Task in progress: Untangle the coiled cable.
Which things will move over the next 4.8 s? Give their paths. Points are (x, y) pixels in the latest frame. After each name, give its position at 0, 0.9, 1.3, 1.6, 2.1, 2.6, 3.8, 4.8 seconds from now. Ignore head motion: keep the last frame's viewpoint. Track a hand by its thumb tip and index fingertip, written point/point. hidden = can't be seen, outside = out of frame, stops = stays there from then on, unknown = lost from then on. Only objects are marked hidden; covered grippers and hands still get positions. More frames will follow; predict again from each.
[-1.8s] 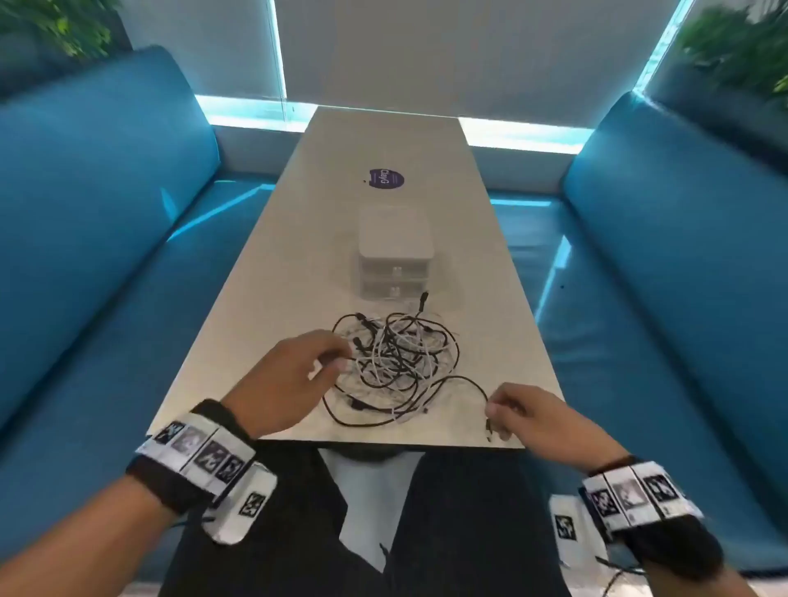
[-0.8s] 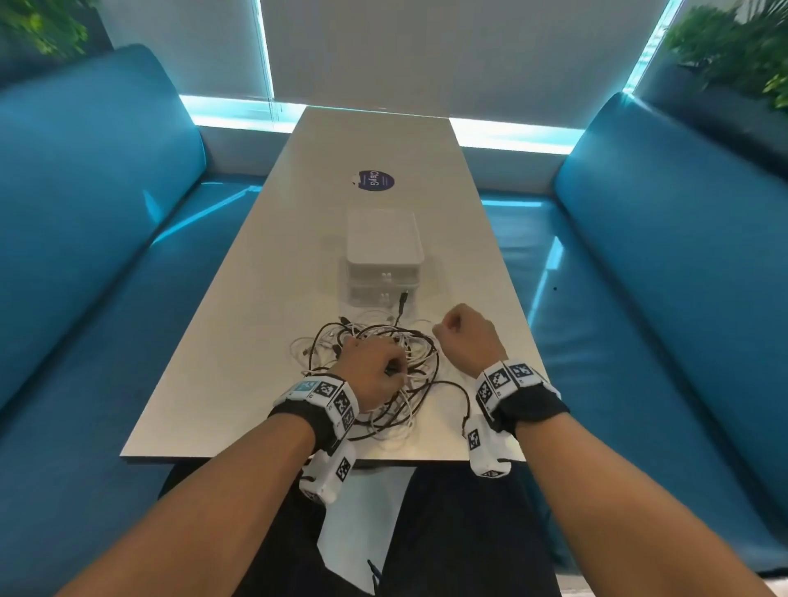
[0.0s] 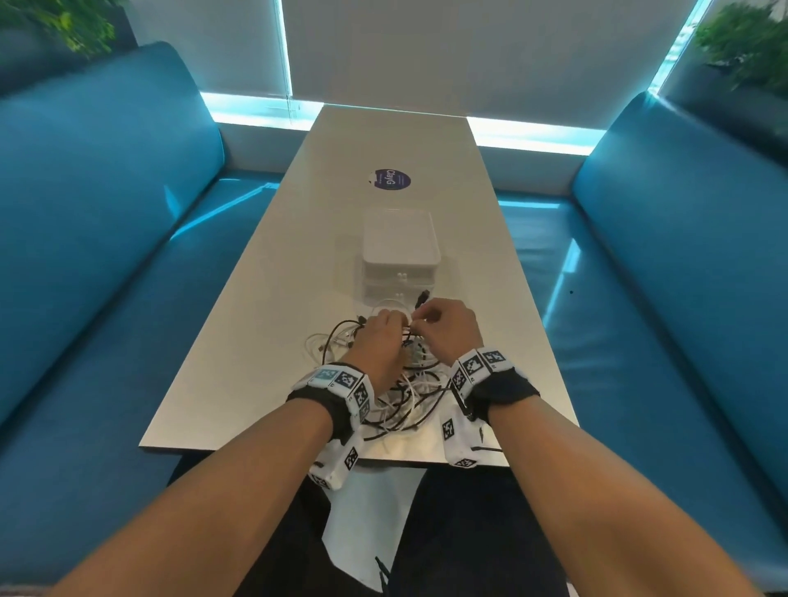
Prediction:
black cable: (419, 318) (426, 315) (443, 335) (405, 305) (431, 330) (412, 330) (415, 327) (416, 325)
left hand: (404, 345)/(404, 324) (416, 324)/(410, 333) (400, 335)/(408, 338) (394, 336)/(408, 335) (396, 335)/(391, 343) (381, 339)/(388, 339) (393, 329)/(389, 329) (395, 328)/(399, 317)
right hand: (414, 322)/(411, 319) (431, 307)/(422, 307) (446, 312)/(446, 317) (393, 301)/(390, 308) (439, 325)/(437, 326) (415, 329)/(423, 334) (424, 320)/(431, 320) (421, 323)/(433, 322)

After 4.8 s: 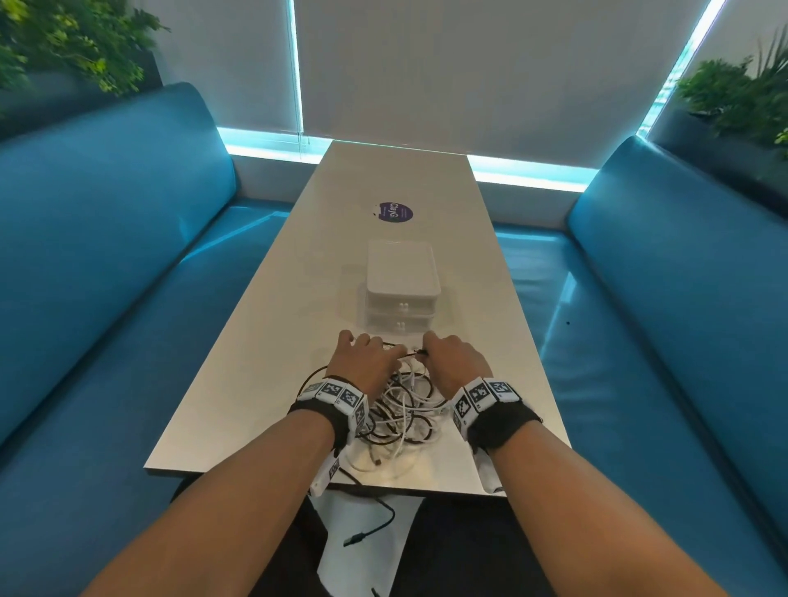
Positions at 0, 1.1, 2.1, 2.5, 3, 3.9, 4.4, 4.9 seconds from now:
black cable: (416, 353) (418, 355) (415, 358) (429, 355) (460, 353) (478, 339) (475, 333) (484, 329)
left hand: (396, 356)/(400, 345) (394, 355)/(391, 354) (401, 358)/(397, 356) (394, 356)/(389, 357) (400, 356)/(399, 348) (388, 361)/(401, 353) (393, 371)/(396, 357) (392, 369)/(394, 360)
right hand: (421, 352)/(432, 350) (423, 354)/(436, 355) (419, 358)/(433, 356) (444, 353)/(460, 354) (415, 361)/(418, 358) (421, 357)/(418, 355) (446, 345)/(457, 353) (418, 372)/(414, 363)

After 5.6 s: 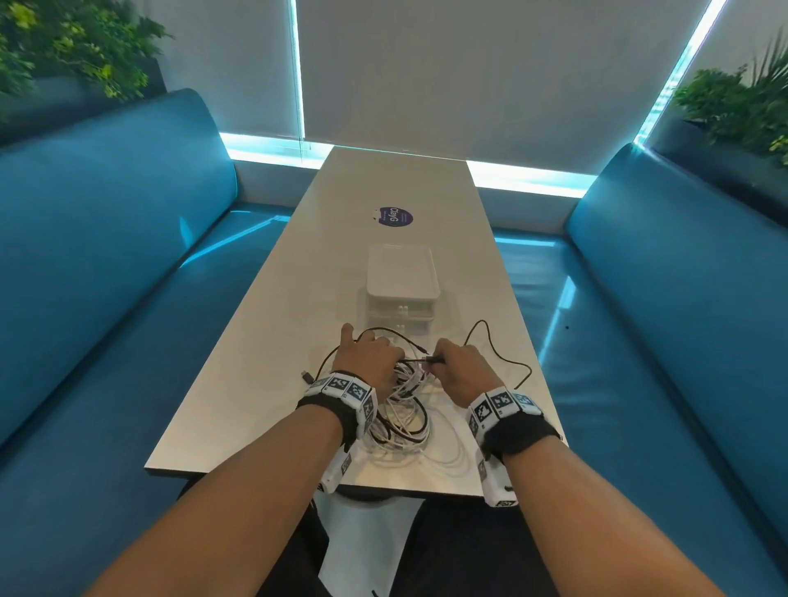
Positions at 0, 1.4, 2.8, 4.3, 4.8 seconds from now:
black cable: (480, 330) (494, 339) (503, 354) (511, 368) (512, 370)
left hand: (391, 367)/(398, 357) (403, 360)/(405, 357) (394, 366)/(396, 359) (387, 345)/(384, 355) (403, 364)/(404, 352)
right hand: (424, 363)/(438, 365) (421, 360)/(430, 360) stops

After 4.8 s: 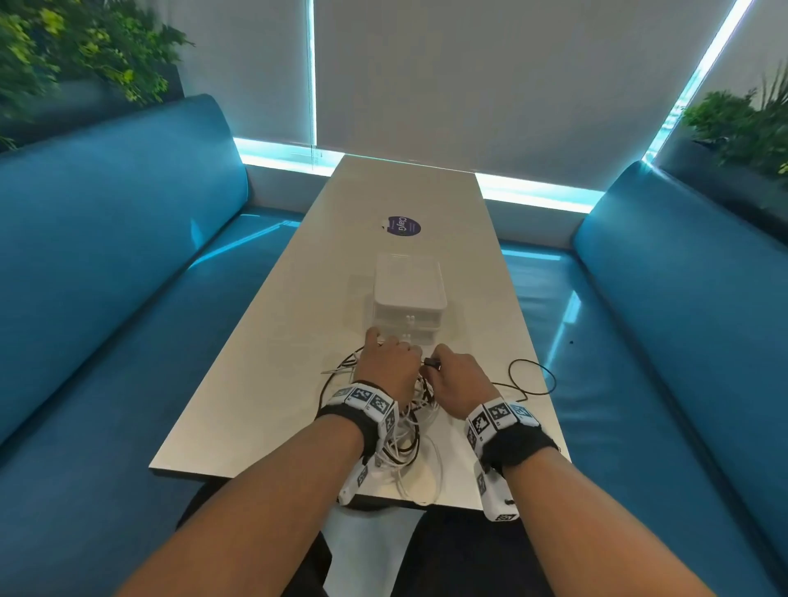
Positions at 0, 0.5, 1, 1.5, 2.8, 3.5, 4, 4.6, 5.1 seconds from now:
tangle of white and black cables: (401, 418) (403, 417) (400, 420) (393, 419) (398, 388) (398, 389) (405, 395) stops
left hand: (408, 373)/(410, 361) (398, 376)/(402, 365) (396, 375)/(408, 362) (403, 374)/(394, 369) (391, 352)/(400, 346) (411, 346)/(402, 358) (413, 362)/(419, 346) (396, 365)/(406, 346) (393, 368)/(406, 349)
right hand: (425, 366)/(434, 368) (436, 365)/(445, 371) (421, 367)/(417, 359) (422, 365)/(431, 372) (432, 360)/(446, 366) (429, 357)/(449, 364) (430, 355)/(450, 367) (438, 357)/(456, 367) (430, 353)/(449, 364)

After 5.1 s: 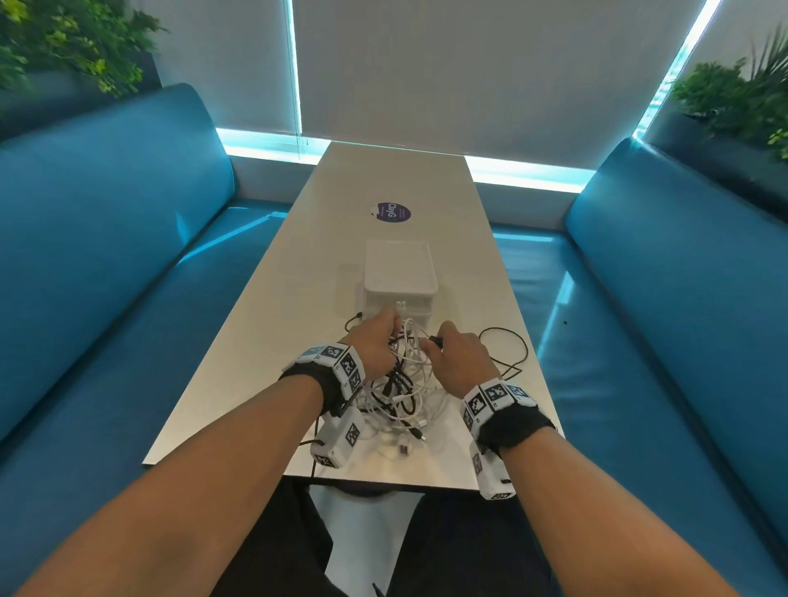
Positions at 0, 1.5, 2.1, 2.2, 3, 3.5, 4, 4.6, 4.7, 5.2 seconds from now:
tangle of white and black cables: (396, 382) (394, 379) (401, 387) (403, 389) (403, 390) (406, 392) (403, 394) (399, 396) (397, 399) (384, 392)
left hand: (385, 355)/(398, 335) (370, 342)/(387, 334) (414, 347)/(413, 334) (411, 350)/(414, 338) (414, 341)/(417, 326) (404, 361)/(408, 338) (404, 367)/(412, 329) (416, 353)/(410, 319) (432, 353)/(434, 322) (411, 361)/(418, 354)
right hand: (421, 338)/(442, 348) (441, 341)/(464, 358) (437, 339)/(449, 350) (435, 343)/(443, 349) (430, 337)/(428, 335) (444, 341)/(450, 345) (435, 341)/(444, 344) (432, 348)/(442, 352) (434, 352)/(439, 351) (487, 354)/(491, 353)

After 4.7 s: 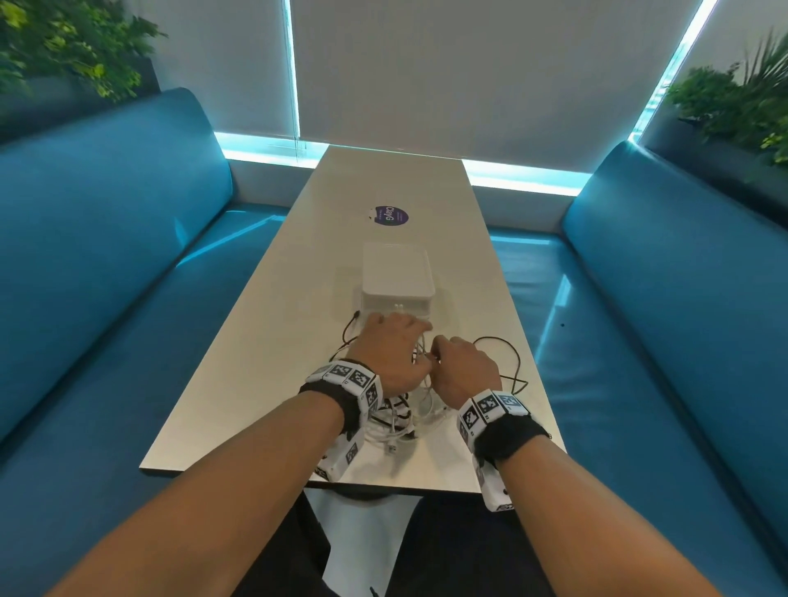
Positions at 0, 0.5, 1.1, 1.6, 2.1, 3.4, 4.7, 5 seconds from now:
tangle of white and black cables: (394, 401) (381, 394) (373, 404) (374, 405) (380, 399) (365, 386) stops
black cable: (499, 357) (485, 354) (505, 369) (529, 384) (529, 367) (544, 390) (532, 408) (524, 405)
left hand: (430, 356)/(431, 325) (408, 364)/(415, 357) (415, 373)/(425, 364) (405, 377)/(426, 356) (394, 366)/(416, 338) (428, 381)/(421, 387) (425, 385)/(422, 391) (420, 386)/(418, 395)
right hand: (431, 355)/(436, 354) (484, 357)/(488, 356) (423, 372)/(423, 373) (441, 370)/(440, 364) (498, 383)/(506, 374) (444, 394)/(443, 397) (440, 357)/(433, 358) (425, 354)/(421, 357)

